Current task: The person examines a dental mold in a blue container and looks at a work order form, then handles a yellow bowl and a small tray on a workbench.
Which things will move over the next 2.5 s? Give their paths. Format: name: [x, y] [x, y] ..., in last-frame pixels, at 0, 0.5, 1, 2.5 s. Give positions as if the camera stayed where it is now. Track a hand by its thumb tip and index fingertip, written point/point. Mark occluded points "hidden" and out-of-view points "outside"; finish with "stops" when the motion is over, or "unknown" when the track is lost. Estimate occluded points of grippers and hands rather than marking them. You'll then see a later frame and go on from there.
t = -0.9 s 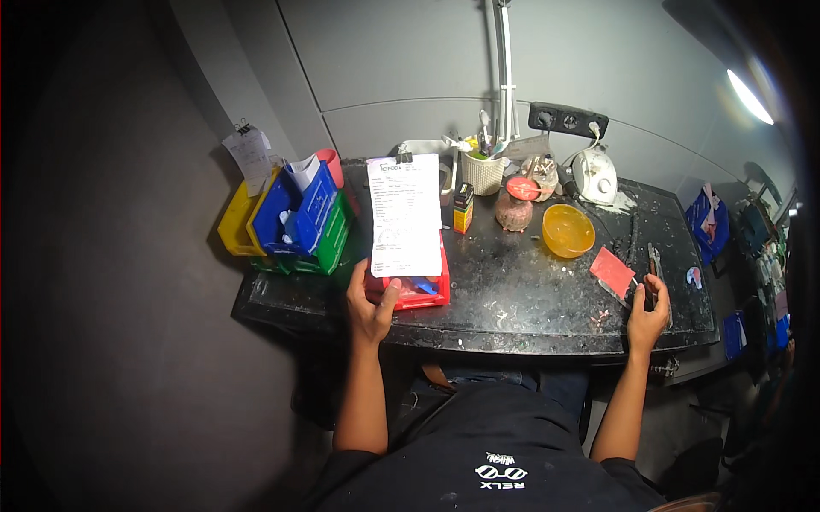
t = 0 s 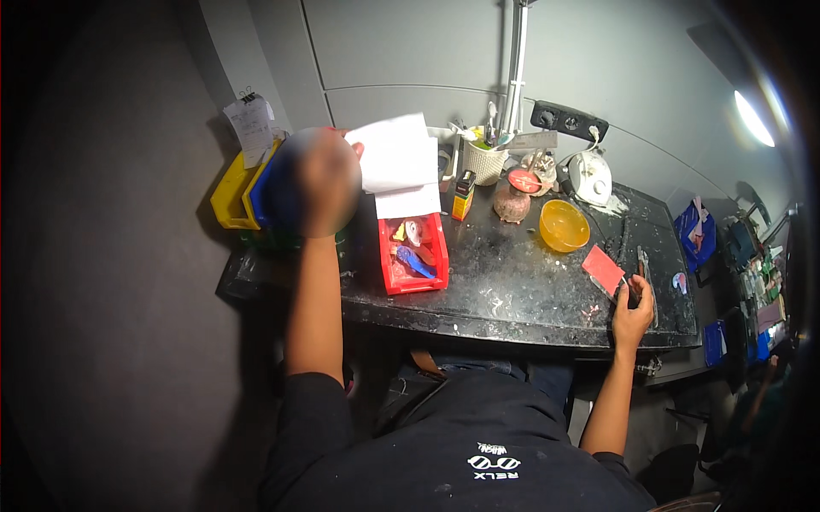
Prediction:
white paper work order form: [392, 156] [405, 171] stops
left hand: [359, 151]/[348, 162] [371, 156]/[363, 169] [371, 161]/[362, 178] [366, 168]/[363, 178]

